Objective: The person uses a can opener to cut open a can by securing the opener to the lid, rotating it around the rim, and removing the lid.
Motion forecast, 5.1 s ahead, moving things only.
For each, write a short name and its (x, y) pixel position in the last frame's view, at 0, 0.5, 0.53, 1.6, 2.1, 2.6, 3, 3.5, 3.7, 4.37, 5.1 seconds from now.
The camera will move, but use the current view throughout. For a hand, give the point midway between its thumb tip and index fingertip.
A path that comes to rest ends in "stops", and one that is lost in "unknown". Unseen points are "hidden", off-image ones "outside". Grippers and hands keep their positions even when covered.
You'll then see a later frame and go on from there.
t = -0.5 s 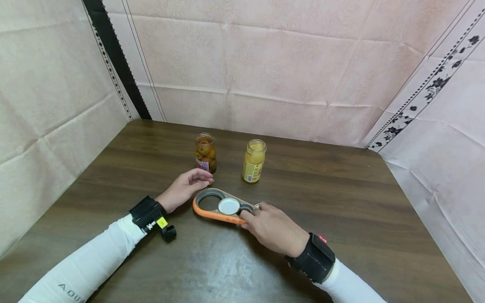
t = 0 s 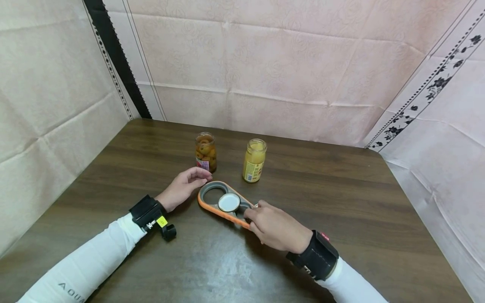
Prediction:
orange and gray jar opener: (232, 207) (234, 209) (234, 209) (231, 207) (232, 208) (231, 208) (231, 207) (235, 199) (237, 193) (252, 190) (284, 194)
right hand: (247, 224) (252, 230) (252, 230) (247, 231) (245, 228) (246, 227) (246, 226) (249, 225) (256, 220) (280, 214) (307, 214)

